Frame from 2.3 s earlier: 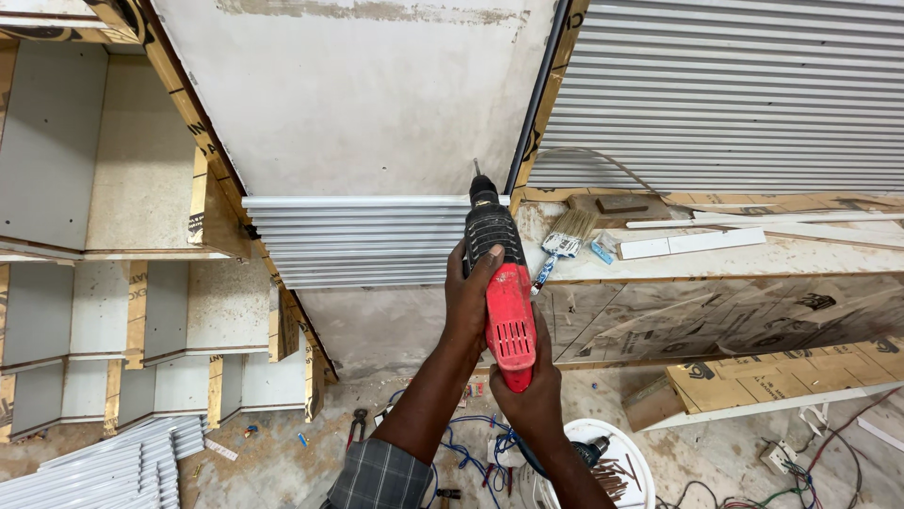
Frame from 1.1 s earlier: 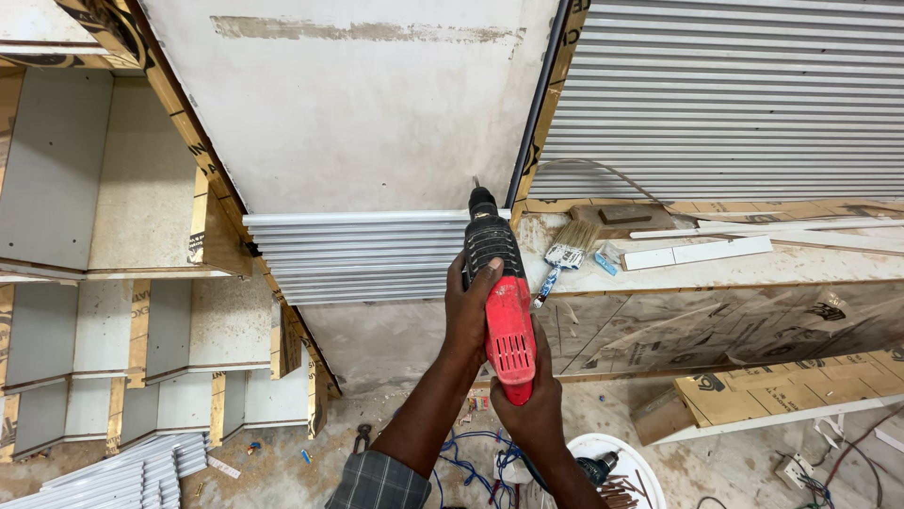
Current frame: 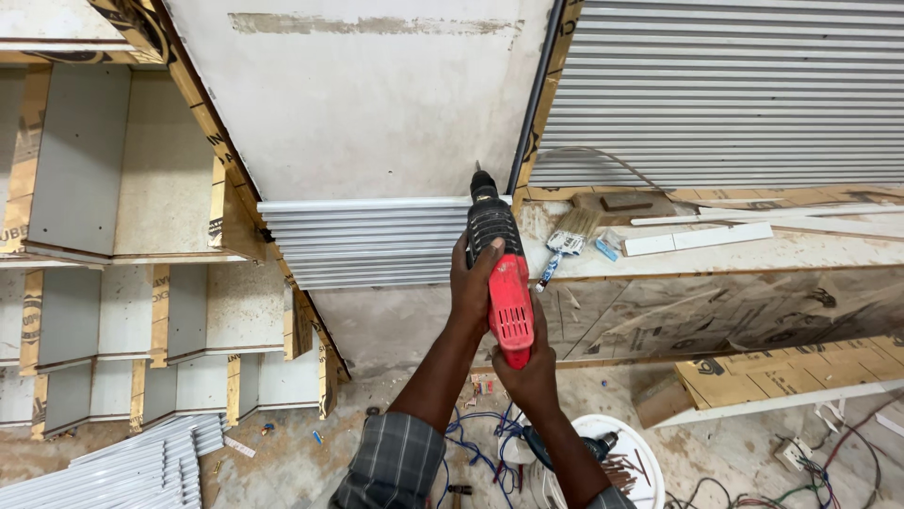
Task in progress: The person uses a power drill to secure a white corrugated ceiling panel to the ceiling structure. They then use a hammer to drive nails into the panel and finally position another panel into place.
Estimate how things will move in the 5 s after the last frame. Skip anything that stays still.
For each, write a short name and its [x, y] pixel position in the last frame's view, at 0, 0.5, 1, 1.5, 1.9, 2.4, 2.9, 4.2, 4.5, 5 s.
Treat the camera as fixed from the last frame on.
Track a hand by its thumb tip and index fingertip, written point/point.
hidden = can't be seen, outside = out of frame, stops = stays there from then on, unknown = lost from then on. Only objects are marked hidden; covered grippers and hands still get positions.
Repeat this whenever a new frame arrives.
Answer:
red and black hammer drill: [504, 266] [497, 264] [499, 259] [502, 276] [504, 273] [503, 262] [519, 396] [282, 462] [294, 442] [291, 395]
left hand: [498, 242]/[478, 229] [492, 236]/[474, 227] [492, 234]/[475, 225] [491, 254]/[481, 242] [497, 250]/[484, 238] [498, 238]/[494, 226] [514, 379]/[493, 347] [250, 390]/[278, 366] [236, 304]/[291, 317] [274, 272]/[303, 292]
right hand: [497, 350]/[533, 292] [495, 348]/[531, 288] [495, 345]/[531, 287] [498, 362]/[537, 302] [500, 358]/[540, 298] [498, 350]/[536, 292] [519, 502]/[561, 435] outside outside/[352, 489] [288, 496]/[336, 444]

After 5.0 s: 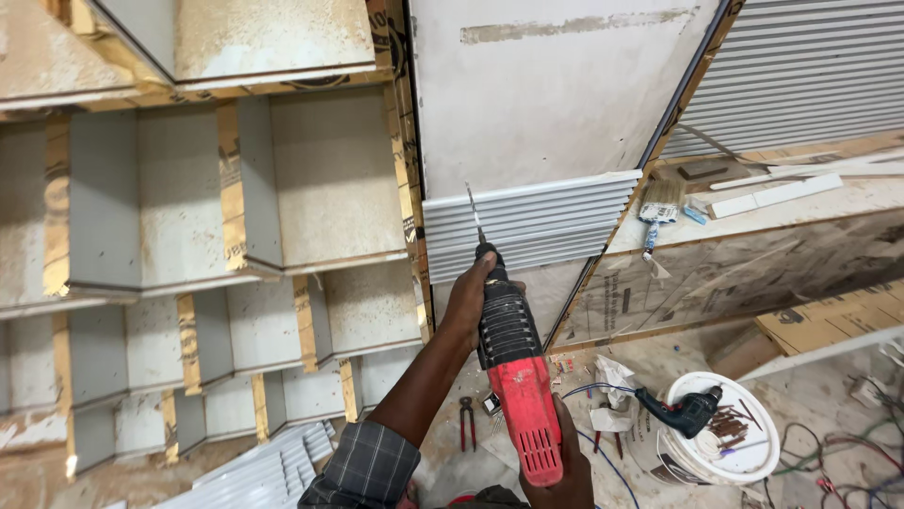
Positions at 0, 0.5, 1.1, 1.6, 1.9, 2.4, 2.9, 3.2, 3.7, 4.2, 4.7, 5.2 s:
red and black hammer drill: [516, 361] [517, 354] [520, 343] [516, 333] stops
right hand: [525, 452]/[562, 397] [516, 443]/[559, 390] [527, 438]/[560, 380] [525, 428]/[560, 368] [520, 427]/[558, 368] [519, 424]/[556, 367] [518, 425]/[556, 367] [519, 425]/[557, 367] [520, 423]/[556, 366] stops

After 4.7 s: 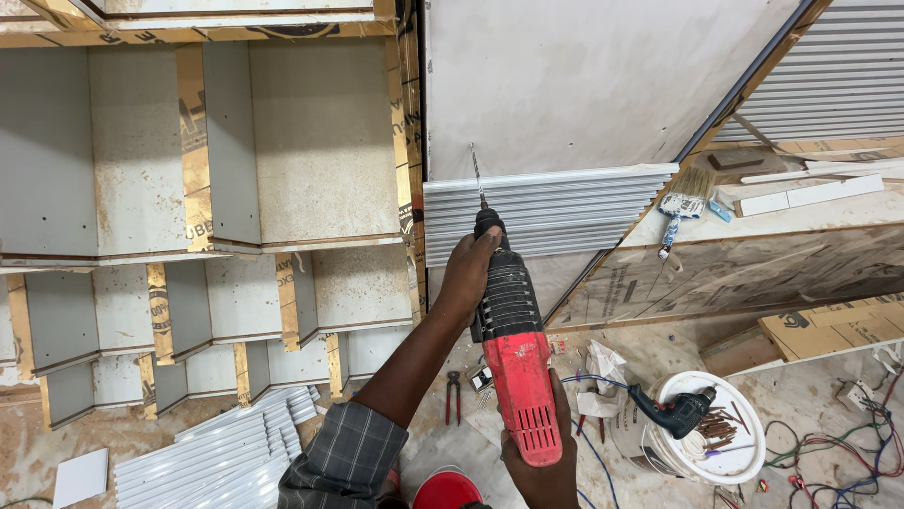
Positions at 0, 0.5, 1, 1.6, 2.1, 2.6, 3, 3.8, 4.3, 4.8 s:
red and black hammer drill: [513, 335] [513, 334] [514, 332] [514, 320] [521, 297] [525, 308] [523, 304] stops
left hand: [496, 229]/[500, 246] [497, 229]/[500, 245] [498, 227]/[501, 244] [510, 267]/[462, 225] [590, 410]/[510, 303] [578, 422]/[541, 325] [577, 420]/[539, 321] [574, 412]/[534, 316] stops
right hand: [508, 430]/[555, 373] [508, 431]/[555, 373] [506, 427]/[554, 371] [505, 423]/[557, 355] [511, 389]/[541, 343] [507, 417]/[550, 352] [509, 414]/[544, 353] [503, 410]/[548, 346] [502, 413]/[558, 343] [501, 410]/[555, 341]

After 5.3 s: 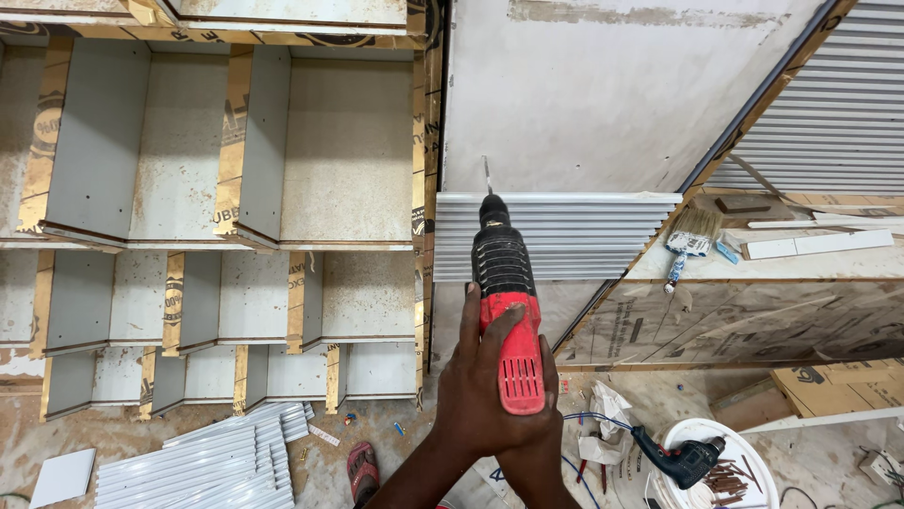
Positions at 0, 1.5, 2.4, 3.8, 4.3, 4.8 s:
red and black hammer drill: [507, 300] [506, 293] [504, 288] [505, 278] [504, 269] [504, 269]
left hand: [547, 407]/[514, 308] [546, 397]/[516, 303] [544, 390]/[513, 294] [549, 382]/[513, 287] [545, 368]/[516, 275] [541, 363]/[515, 274]
right hand: [479, 410]/[540, 345] [483, 401]/[544, 338] [478, 398]/[539, 332] [479, 377]/[538, 320] [481, 374]/[533, 312] [484, 370]/[540, 307]

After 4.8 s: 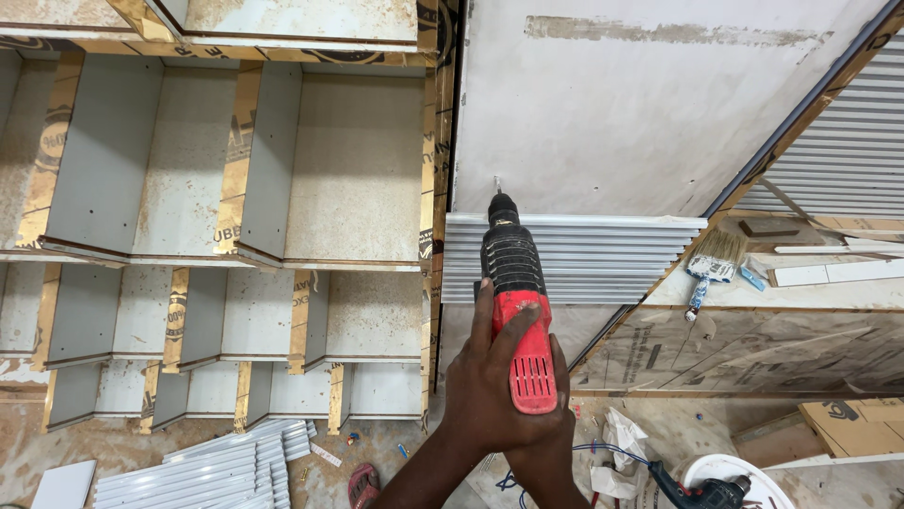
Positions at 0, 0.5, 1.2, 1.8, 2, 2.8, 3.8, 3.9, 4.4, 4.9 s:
red and black hammer drill: [517, 300] [517, 297] [518, 292] [516, 287] [515, 292] [518, 289] outside outside outside outside
left hand: [555, 406]/[529, 308] [554, 402]/[529, 308] [557, 398]/[530, 303] [552, 388]/[528, 298] [553, 388]/[525, 300] [550, 385]/[532, 298] [534, 398]/[564, 436] [566, 443]/[587, 476] outside outside
right hand: [492, 408]/[554, 341] [488, 409]/[546, 341] [498, 402]/[538, 339] [497, 392]/[550, 330] [496, 390]/[551, 329] [491, 381]/[549, 324] outside outside outside outside

